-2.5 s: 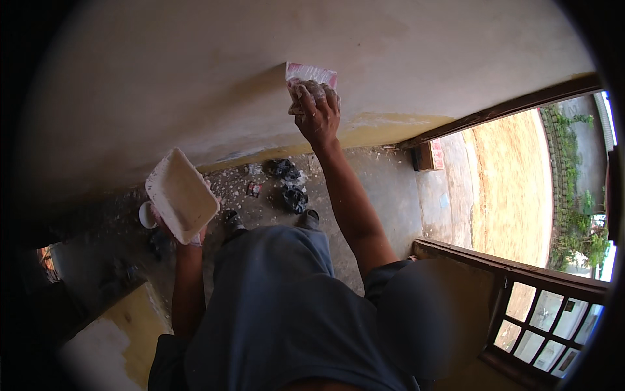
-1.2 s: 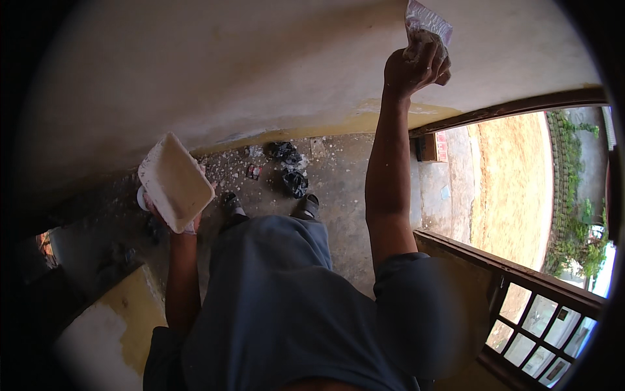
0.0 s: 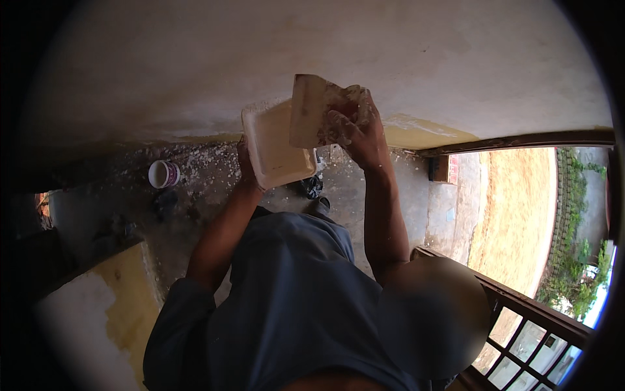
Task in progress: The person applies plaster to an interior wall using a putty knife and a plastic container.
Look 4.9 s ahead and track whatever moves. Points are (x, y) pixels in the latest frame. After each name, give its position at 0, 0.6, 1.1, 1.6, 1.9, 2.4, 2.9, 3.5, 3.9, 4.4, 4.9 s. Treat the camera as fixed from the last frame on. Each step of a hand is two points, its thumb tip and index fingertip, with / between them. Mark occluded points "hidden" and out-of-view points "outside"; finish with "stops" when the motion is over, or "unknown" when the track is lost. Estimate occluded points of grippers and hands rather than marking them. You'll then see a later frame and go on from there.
rectangular plastic plaster container: (276, 144) (313, 140) (309, 135) (262, 122) (250, 130) (239, 139) (226, 145) stops
wide plaster-covered putty knife: (319, 111) (319, 132) (336, 122) (396, 105) (415, 81) (405, 107) (445, 105) (437, 98) (451, 74) (509, 58) (430, 83)
left hand: (245, 133)/(274, 120) (293, 121)/(316, 120) (287, 111)/(316, 114) (220, 111)/(251, 99) (211, 120)/(240, 106) (204, 130)/(235, 110) (192, 138)/(219, 117) unknown
right hand: (338, 112)/(345, 98) (326, 130)/(339, 117) (351, 122)/(353, 115) (404, 111)/(408, 108) (424, 79)/(432, 82) (413, 107)/(420, 108) (432, 108)/(442, 108) (433, 94)/(436, 92) (431, 82)/(447, 78) (497, 63)/(509, 51) (415, 93)/(421, 82)

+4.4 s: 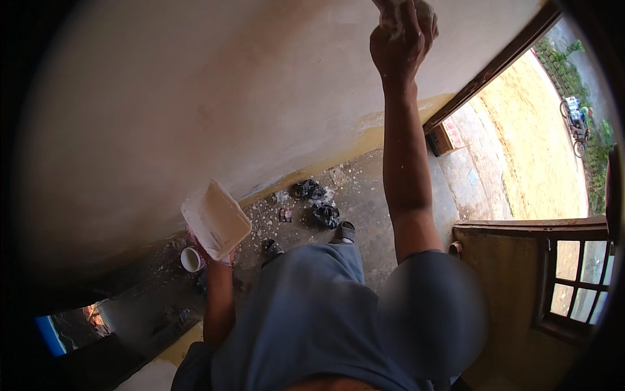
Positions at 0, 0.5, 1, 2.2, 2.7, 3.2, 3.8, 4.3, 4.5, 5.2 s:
wide plaster-covered putty knife: (398, 7) (365, 77) (390, 101) (290, 92) (370, 81) (321, 113) (286, 149) (382, 81) (354, 120) (396, 94)
left hand: (186, 223)/(200, 197) (185, 223)/(202, 196) (184, 227)/(200, 200) (184, 227)/(198, 205) (183, 236)/(197, 212) (183, 231)/(197, 208) (181, 237)/(194, 215) (184, 237)/(197, 213) (186, 232)/(198, 208) (191, 221)/(204, 198)
right hand: (394, 21)/(392, 2) (359, 94)/(356, 81) (387, 108)/(387, 103) (295, 113)/(307, 100) (371, 96)/(373, 89) (321, 126)/(328, 116) (296, 150)/(296, 145) (374, 94)/(379, 91) (359, 119)/(364, 115) (398, 91)/(408, 89)

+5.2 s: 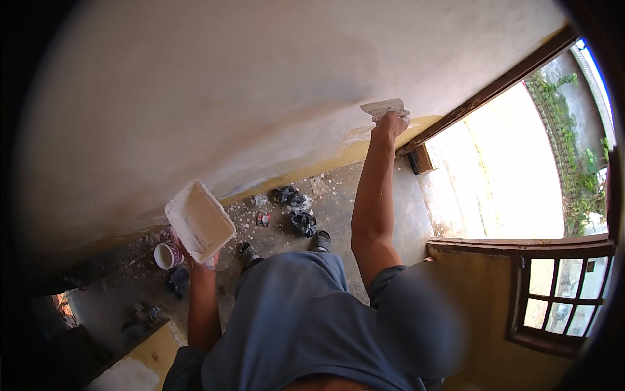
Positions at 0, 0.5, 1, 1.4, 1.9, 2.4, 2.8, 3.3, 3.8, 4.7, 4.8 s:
wide plaster-covered putty knife: (386, 110) (362, 78) (377, 122) (363, 124) (372, 132) (373, 105) (384, 72) (391, 90) (349, 64) (377, 53) (365, 50)
right hand: (389, 108)/(398, 106) (364, 91)/(371, 90) (377, 124)/(378, 121) (358, 127)/(363, 126) (362, 133)/(367, 128) (371, 113)/(382, 106) (371, 87)/(379, 77) (398, 93)/(407, 92) (355, 78)/(365, 66) (370, 75)/(373, 63) (362, 78)/(361, 65)

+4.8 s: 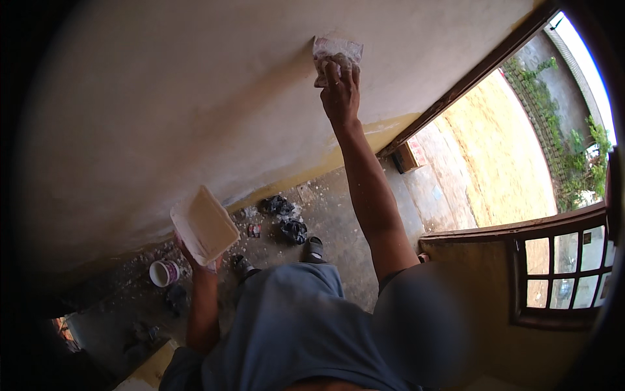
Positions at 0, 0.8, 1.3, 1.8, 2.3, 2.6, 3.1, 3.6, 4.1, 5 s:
rectangular plastic plaster container: (204, 225) (208, 224) (227, 212) (235, 201) (232, 198) (236, 196) (231, 183) (205, 207) (198, 216) (188, 223)
wide plaster-covered putty knife: (337, 57) (353, 44) (251, 176) (230, 199) (228, 201) (229, 197) (266, 167) (366, 63) (339, 19) (315, 15)
left hand: (174, 231)/(188, 207) (178, 228)/(194, 202) (196, 213)/(214, 191) (212, 201)/(232, 185) (209, 198)/(227, 180) (213, 195)/(230, 178) (196, 183)/(220, 166) (173, 212)/(188, 188) (169, 222)/(181, 197) (157, 231)/(167, 206)
right hand: (336, 83)/(334, 70) (350, 55)/(348, 46) (267, 167)/(267, 145) (236, 191)/(229, 170) (234, 189)/(230, 167) (235, 190)/(234, 174) (278, 158)/(275, 139) (364, 75)/(366, 69) (350, 40)/(352, 20) (318, 38)/(317, 13)

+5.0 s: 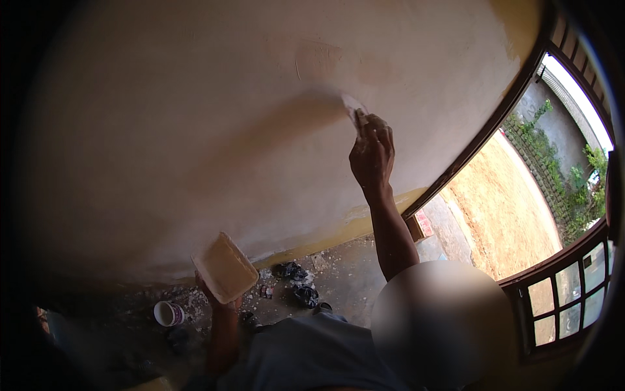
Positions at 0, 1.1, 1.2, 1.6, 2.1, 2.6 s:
wide plaster-covered putty knife: (355, 113) (399, 96) (377, 78) (264, 51) (304, 100) (415, 90)
right hand: (356, 131)/(357, 112) (400, 98)/(409, 91) (377, 81)/(388, 75) (262, 84)/(254, 60) (309, 114)/(301, 97) (415, 91)/(424, 90)

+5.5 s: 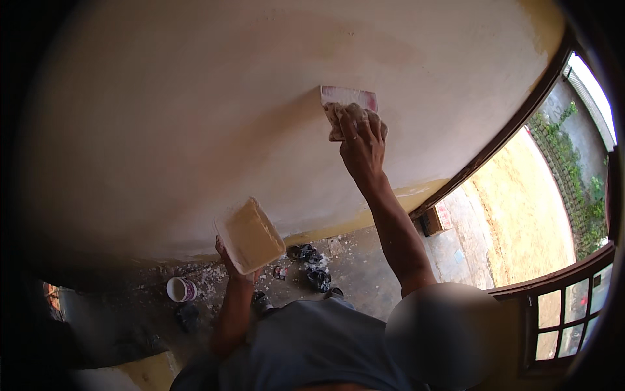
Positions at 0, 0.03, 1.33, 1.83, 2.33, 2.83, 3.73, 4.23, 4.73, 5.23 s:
rectangular plastic plaster container: (250, 236) (249, 237) (269, 218) (266, 218) (216, 240) (201, 248) (207, 279) (197, 284) (201, 284) (211, 283)
wide plaster-covered putty knife: (348, 108) (337, 117) (335, 157) (289, 9) outside outside (192, 23) (265, 38) (182, 31) (405, 32)
left hand: (221, 231)/(239, 214) (225, 228)/(245, 213) (238, 209)/(259, 197) (232, 211)/(256, 197) (187, 238)/(206, 222) (174, 242)/(193, 229) (180, 278)/(196, 257) (171, 288)/(184, 263) (174, 287)/(185, 263) (183, 286)/(195, 264)
right hand: (350, 132)/(344, 111) (349, 141)/(346, 119) (346, 168)/(345, 157) (293, 48)/(279, 27) outside outside (184, 48)/(196, 25) (288, 61)/(264, 54) (208, 51)/(192, 48) (411, 59)/(400, 43)

